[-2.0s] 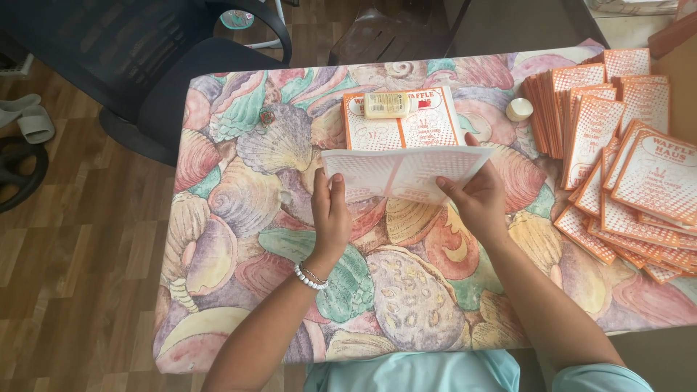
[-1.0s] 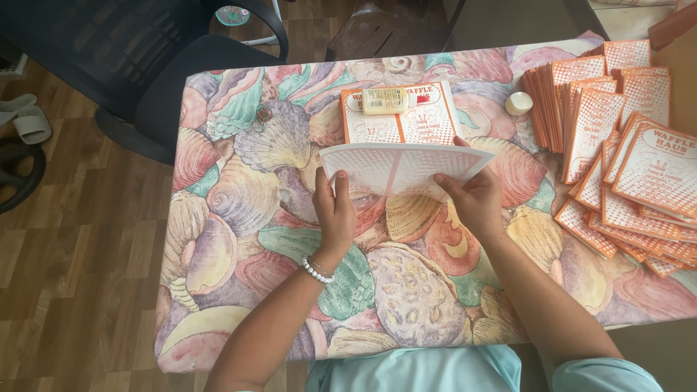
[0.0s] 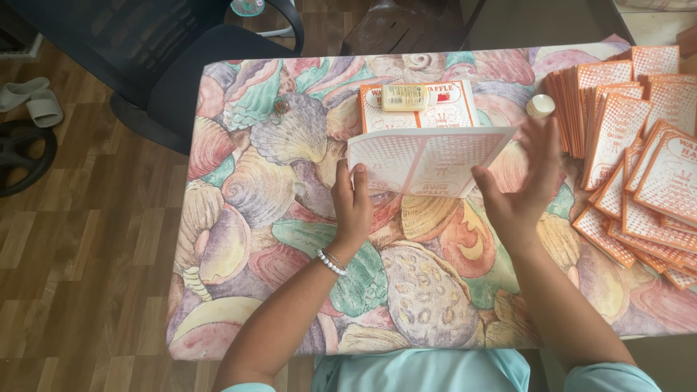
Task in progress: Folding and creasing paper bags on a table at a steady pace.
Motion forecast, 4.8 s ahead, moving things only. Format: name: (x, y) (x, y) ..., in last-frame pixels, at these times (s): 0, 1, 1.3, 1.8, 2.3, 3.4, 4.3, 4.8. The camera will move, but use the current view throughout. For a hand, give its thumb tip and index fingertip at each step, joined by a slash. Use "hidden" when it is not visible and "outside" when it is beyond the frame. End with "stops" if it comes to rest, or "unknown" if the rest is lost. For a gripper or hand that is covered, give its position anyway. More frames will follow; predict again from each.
orange and white printed paper bag sheet: (421, 162) (431, 250) (431, 247) (431, 246) (433, 245) (431, 247) (432, 248) (437, 250)
left hand: (358, 166)/(367, 170) (376, 208)/(375, 193) (374, 203)/(380, 195) (372, 203)/(375, 200) (372, 203)/(373, 205) (377, 205)/(384, 209) (377, 206)/(382, 207) (375, 209)/(388, 200)
right hand: (466, 167)/(533, 119) (411, 204)/(406, 200) (408, 205)/(403, 201) (409, 203)/(406, 201) (422, 201)/(418, 196) (430, 210)/(415, 204) (430, 210)/(404, 204) (431, 211)/(407, 205)

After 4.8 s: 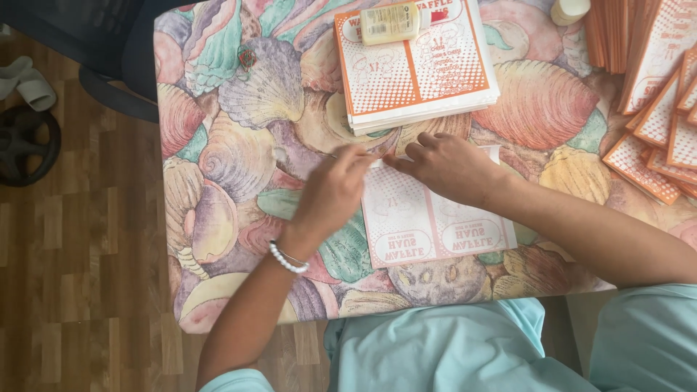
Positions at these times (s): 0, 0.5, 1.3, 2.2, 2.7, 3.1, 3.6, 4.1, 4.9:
left hand: (361, 169)/(375, 157) (374, 184)/(384, 158) (384, 184)/(395, 157) (386, 182)/(410, 155) (394, 185)/(409, 155) (396, 186)/(412, 153) (396, 185)/(418, 153) (400, 183)/(427, 152) (400, 183)/(426, 151)
right hand: (426, 164)/(398, 159) (428, 168)/(405, 160) (430, 163)/(420, 159) (451, 157)/(440, 157) (474, 147)/(469, 156) (477, 149)/(481, 158) (475, 157)/(460, 155) (476, 155)/(456, 152) (484, 152)/(483, 155)

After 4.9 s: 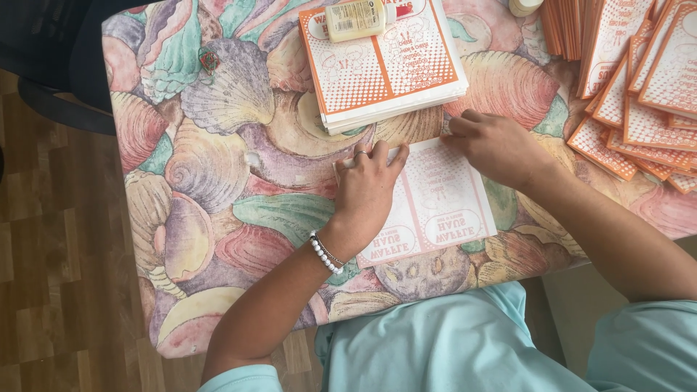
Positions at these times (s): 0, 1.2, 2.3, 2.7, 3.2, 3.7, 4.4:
orange and white printed paper bag sheet: (414, 198) (414, 201) (448, 180) (433, 142) (416, 148) (422, 185) (421, 207)
left hand: (379, 180)/(402, 147) (359, 183)/(374, 159) (434, 161)/(429, 141) (385, 147)/(376, 163) (380, 154)/(381, 154) (382, 186)/(376, 188) (363, 181)/(356, 179)
right hand: (459, 144)/(458, 147) (399, 164)/(396, 166) (515, 96)/(500, 84) (515, 112)/(501, 91) (368, 148)/(380, 90) (361, 103)/(363, 108) (363, 148)/(361, 143)

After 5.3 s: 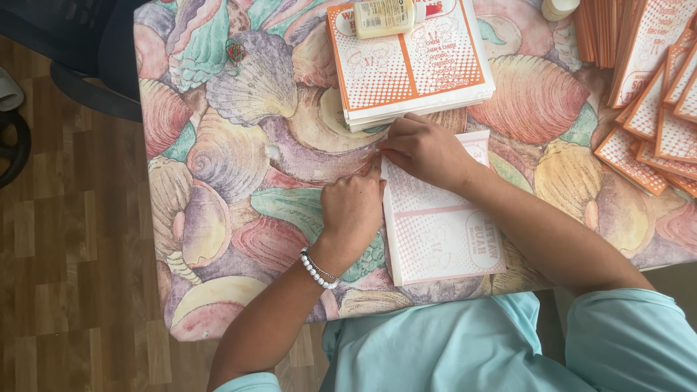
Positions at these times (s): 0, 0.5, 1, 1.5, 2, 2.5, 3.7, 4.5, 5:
left hand: (382, 184)/(373, 173) (381, 185)/(370, 158) (378, 185)/(377, 157) (378, 183)/(375, 156) (380, 182)/(372, 149) (383, 177)/(400, 145) (392, 180)/(411, 149) (400, 180)/(415, 152) (406, 179)/(424, 148)
right hand: (385, 153)/(382, 148) (400, 159)/(396, 159) (409, 154)/(409, 155) (409, 156)/(401, 157) (406, 155)/(396, 159) (462, 140)/(449, 146) (479, 157)/(460, 151) (478, 154)/(450, 145) (478, 154)/(462, 150)

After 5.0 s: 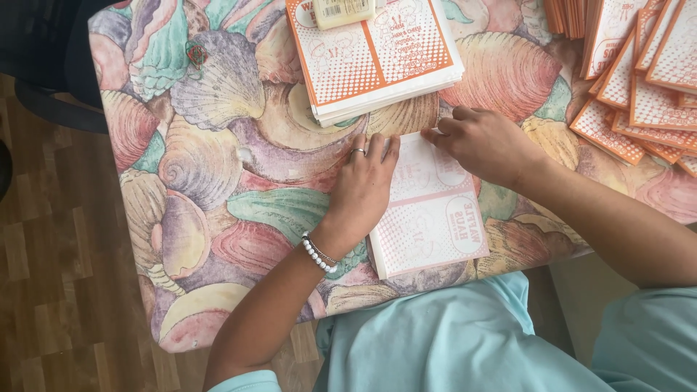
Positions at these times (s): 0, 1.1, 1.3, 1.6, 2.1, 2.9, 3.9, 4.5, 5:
orange and white printed paper bag sheet: (426, 199) (426, 197) (426, 198) (424, 201) (429, 198) (442, 126) (397, 139) (432, 135) (431, 131)
left hand: (379, 170)/(394, 137) (383, 165)/(400, 139) (367, 161)/(379, 143) (370, 159)/(381, 144) (387, 164)/(374, 144) (385, 138)/(386, 127) (361, 116)/(358, 91) (395, 126)/(380, 91) (389, 114)/(386, 91)
right hand: (449, 138)/(433, 135) (433, 146)/(426, 146) (454, 147)/(448, 143) (408, 155)/(406, 156) (453, 137)/(450, 137) (461, 119)/(477, 91) (479, 157)/(496, 47) (433, 117)/(469, 38) (427, 122)/(445, 93)

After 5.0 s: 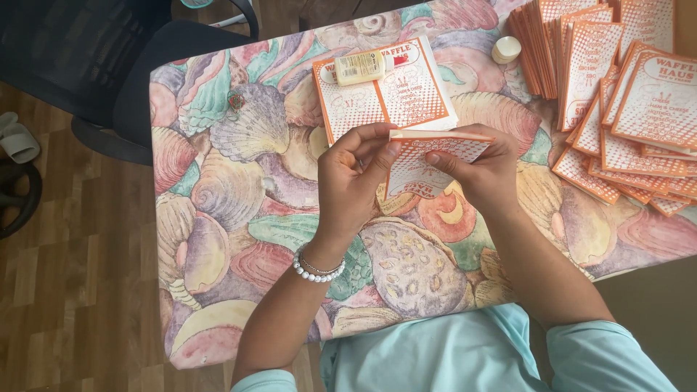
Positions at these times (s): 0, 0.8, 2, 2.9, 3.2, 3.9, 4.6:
orange and white printed paper bag sheet: (429, 162) (424, 164) (380, 168) (392, 163) (399, 179) (403, 139) (424, 200)
left hand: (395, 145)/(394, 129) (389, 144)/(391, 137) (356, 134)/(364, 136) (360, 137)/(362, 141) (372, 143)/(375, 144) (373, 140)/(376, 133) (388, 223)/(398, 198)
right hand: (427, 157)/(441, 135) (423, 158)/(440, 141) (402, 194)/(408, 171) (438, 163)/(442, 158) (455, 153)/(455, 154) (391, 171)/(392, 167) (411, 232)/(415, 232)

